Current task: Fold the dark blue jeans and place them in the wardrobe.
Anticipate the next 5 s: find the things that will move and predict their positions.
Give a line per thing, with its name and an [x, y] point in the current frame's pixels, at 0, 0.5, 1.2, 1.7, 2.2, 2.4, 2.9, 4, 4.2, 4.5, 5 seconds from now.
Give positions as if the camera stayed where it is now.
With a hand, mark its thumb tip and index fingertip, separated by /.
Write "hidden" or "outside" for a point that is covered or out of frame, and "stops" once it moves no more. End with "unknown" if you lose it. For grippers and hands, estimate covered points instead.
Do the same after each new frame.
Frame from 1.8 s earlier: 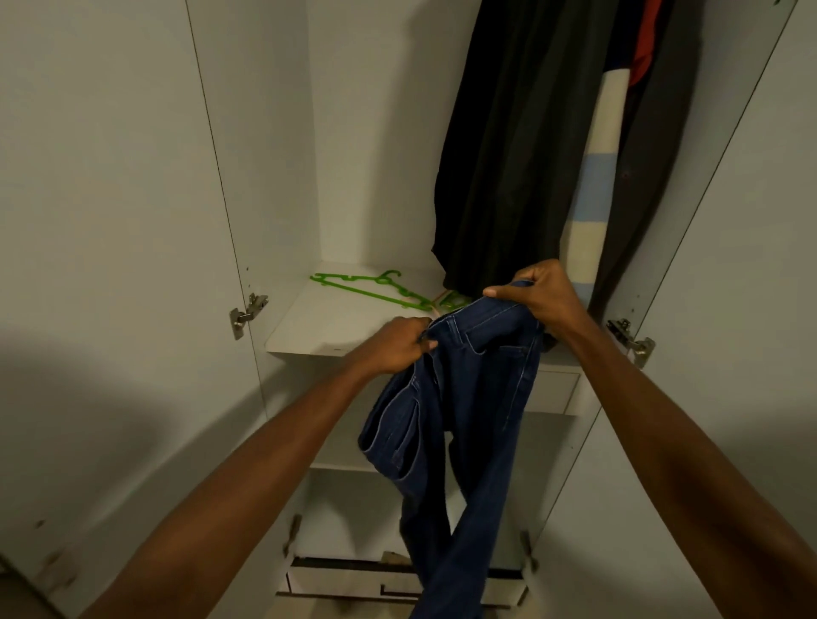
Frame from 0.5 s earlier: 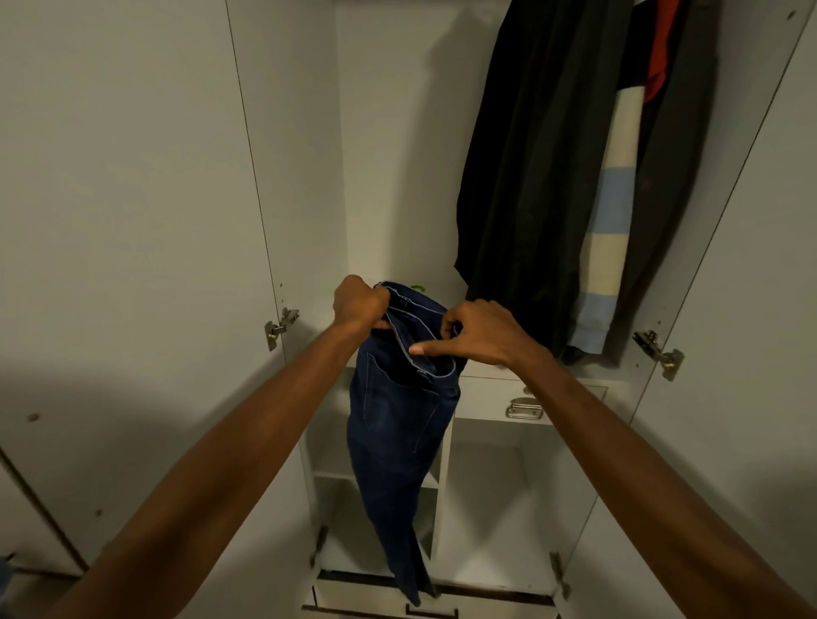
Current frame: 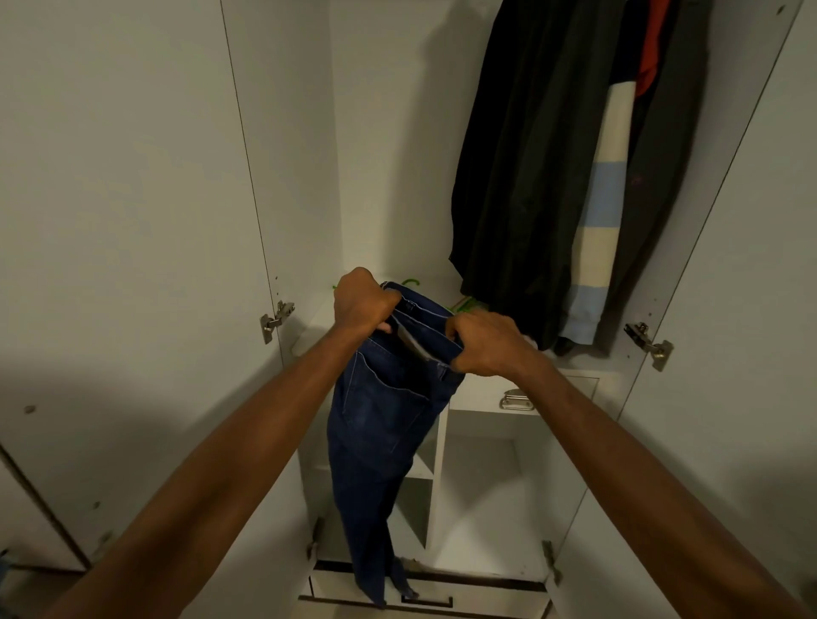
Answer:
dark blue jeans: [380, 415] [382, 437] [395, 427] [409, 406] [422, 401] [398, 405] [383, 390] [384, 342] [387, 346] [389, 360] [391, 368]
left hand: [389, 298]/[381, 306] [375, 310]/[368, 316] [359, 291]/[348, 296] [353, 262]/[343, 276] [402, 258]/[397, 250] [399, 255]/[393, 245] [366, 235]/[368, 237] [386, 233]/[383, 237] [387, 247]/[384, 253] [385, 265]/[379, 272] [355, 322]/[352, 323]
right hand: [459, 364]/[458, 345] [469, 352]/[465, 364] [438, 331]/[447, 320] [435, 279]/[449, 249] [462, 282]/[466, 269] [466, 292]/[461, 283] [437, 276]/[434, 268] [382, 319]/[396, 294] [378, 332]/[391, 304] [377, 333]/[390, 312] [380, 336]/[391, 320]

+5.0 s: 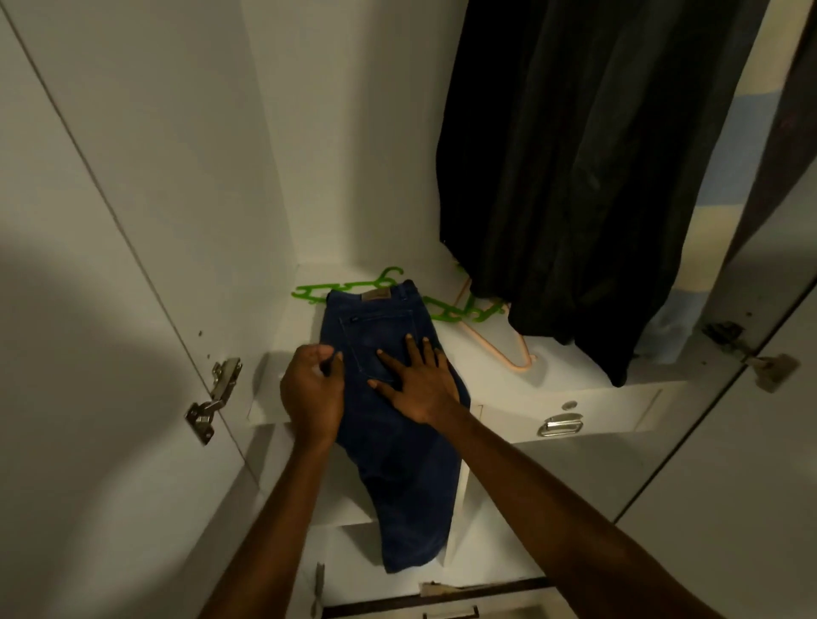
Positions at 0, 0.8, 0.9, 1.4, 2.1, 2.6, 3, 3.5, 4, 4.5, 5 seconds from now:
dark blue jeans: [396, 421] [396, 416] [393, 418] [395, 433] [406, 464] [426, 521] [437, 553] outside outside outside outside
left hand: [337, 373]/[334, 376] [399, 477]/[379, 460] [398, 486]/[380, 471] [401, 513]/[394, 491] [405, 508]/[392, 500] outside outside outside outside outside outside
right hand: [374, 380]/[383, 348] [484, 466]/[476, 465] [484, 477]/[476, 475] [441, 530]/[448, 493] outside outside outside outside outside outside outside

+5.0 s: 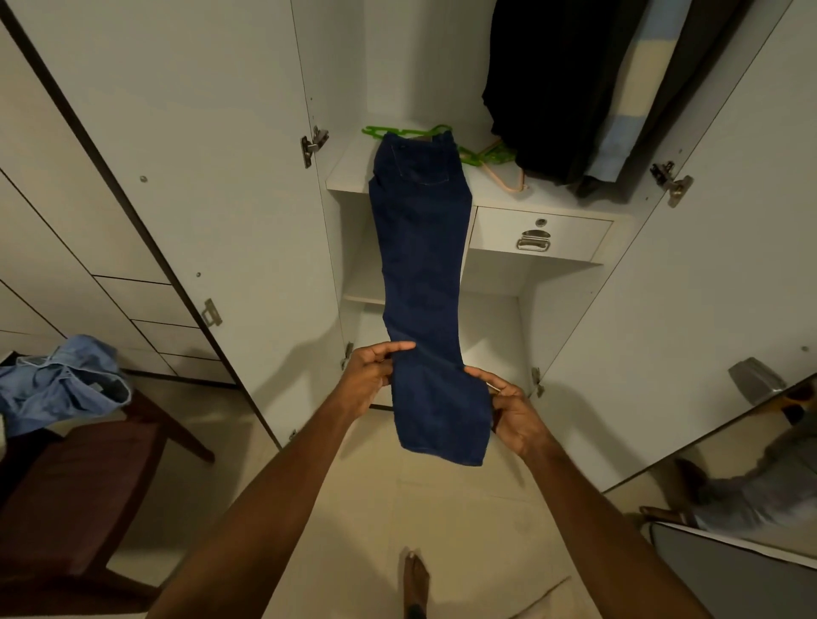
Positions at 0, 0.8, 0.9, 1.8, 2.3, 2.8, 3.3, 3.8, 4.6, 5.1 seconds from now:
dark blue jeans: [423, 281] [436, 216] [440, 203] [426, 180] [423, 194] [424, 196] [424, 204] [420, 182] stops
left hand: [395, 369]/[411, 349] [412, 222]/[421, 213] [413, 200]/[423, 189] [406, 138]/[413, 131] [400, 123]/[401, 133] [404, 130]/[403, 130] [408, 142]/[394, 133] [385, 162]/[385, 151] [403, 191]/[395, 203] [401, 189]/[402, 199]
right hand: [483, 401]/[467, 374] [486, 231]/[477, 222] [486, 212]/[478, 203] [453, 133]/[446, 128] [444, 140]/[438, 124] [436, 133]/[441, 145] [435, 145]/[447, 142] [444, 159]/[451, 152] [458, 196]/[463, 204] [455, 201]/[458, 210]

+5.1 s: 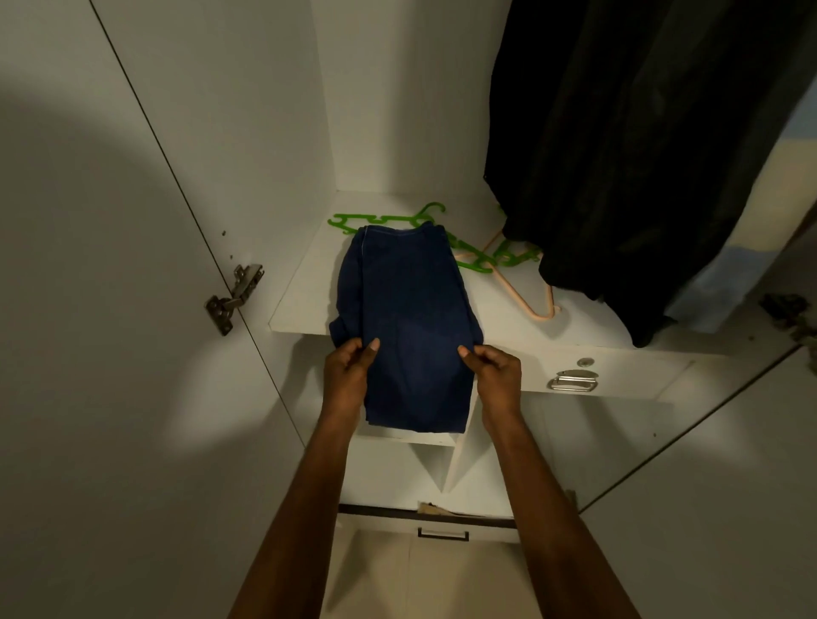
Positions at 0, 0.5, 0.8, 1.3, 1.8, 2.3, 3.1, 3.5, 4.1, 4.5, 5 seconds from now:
dark blue jeans: [408, 325] [408, 320] [408, 327] [410, 335] [412, 353] [412, 369] [421, 322] [436, 296] [427, 285] stops
green plastic hanger: [419, 222] [419, 222] [419, 222] [419, 222] [419, 222] [419, 222] [419, 222] [419, 222] [416, 219] [422, 176] [410, 157]
left hand: [377, 342]/[381, 352] [394, 380]/[386, 375] [386, 439]/[378, 424] [396, 457]/[373, 434] [393, 463]/[375, 466] [381, 464]/[391, 423] [392, 366]/[386, 346] [397, 309]/[366, 302] [392, 296]/[381, 300] [378, 284]/[372, 289] [383, 246]/[372, 269]
right hand: [461, 349]/[465, 361] [465, 353]/[465, 361] [440, 420]/[445, 399] [456, 461]/[456, 433] [465, 454]/[476, 454] [492, 447]/[489, 422] [496, 353]/[484, 349] [483, 260]/[478, 253] [468, 237]/[471, 245] [485, 215]/[474, 203] [490, 206]/[485, 189]

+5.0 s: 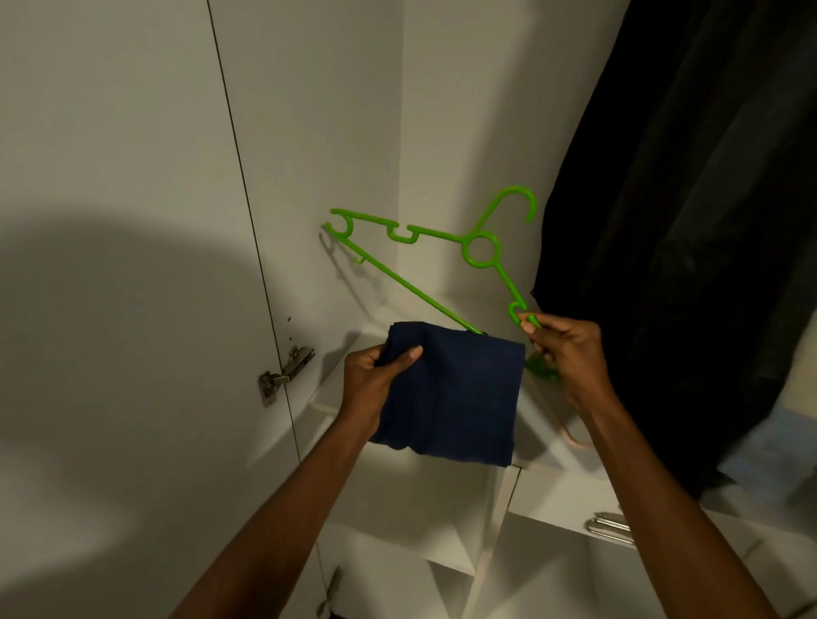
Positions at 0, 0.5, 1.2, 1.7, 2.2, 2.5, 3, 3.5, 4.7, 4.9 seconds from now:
dark blue jeans: [449, 393] [449, 391] [430, 394] [431, 396] [441, 399] [433, 400] [442, 355] [437, 373] stops
green plastic hanger: [460, 272] [419, 351] [411, 391] [424, 431] [419, 454] [419, 471] [428, 455] [437, 461] [430, 468] [430, 470]
left hand: [419, 351]/[408, 369] [419, 343]/[415, 355] [382, 389]/[370, 372] [350, 369]/[349, 358] [449, 402]/[408, 352] [423, 397]/[401, 379] [442, 302]/[423, 291] [443, 319]/[425, 318] [374, 422]/[359, 405] [372, 426]/[360, 408]
right hand: [525, 328]/[522, 312] [493, 383]/[493, 363] [481, 430]/[482, 411] [494, 456]/[491, 431] [497, 477]/[493, 459] [493, 482]/[491, 466] [499, 453]/[499, 440] [498, 466]/[504, 457] [495, 433]/[504, 416] [495, 436]/[504, 418]

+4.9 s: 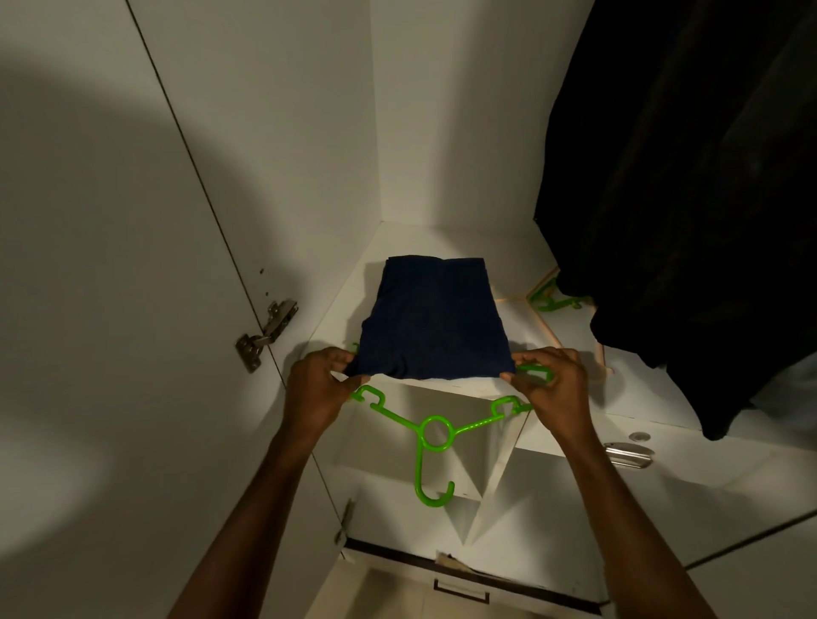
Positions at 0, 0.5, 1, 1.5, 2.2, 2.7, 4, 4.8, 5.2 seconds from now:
left hand: [370, 381]/[355, 363] [348, 373]/[339, 363] [407, 396]/[421, 343] [410, 390]/[425, 348] [433, 297]/[421, 269] [405, 267]/[387, 265] [387, 287]/[382, 262] [406, 390]/[393, 334] [398, 449]/[374, 348]
right hand: [501, 379]/[511, 360] [513, 373]/[518, 365] [466, 397]/[472, 332] [459, 415]/[469, 352] [439, 299]/[454, 271] [457, 286]/[467, 265] [511, 301]/[501, 293] [477, 434]/[489, 359] [490, 407]/[480, 368]

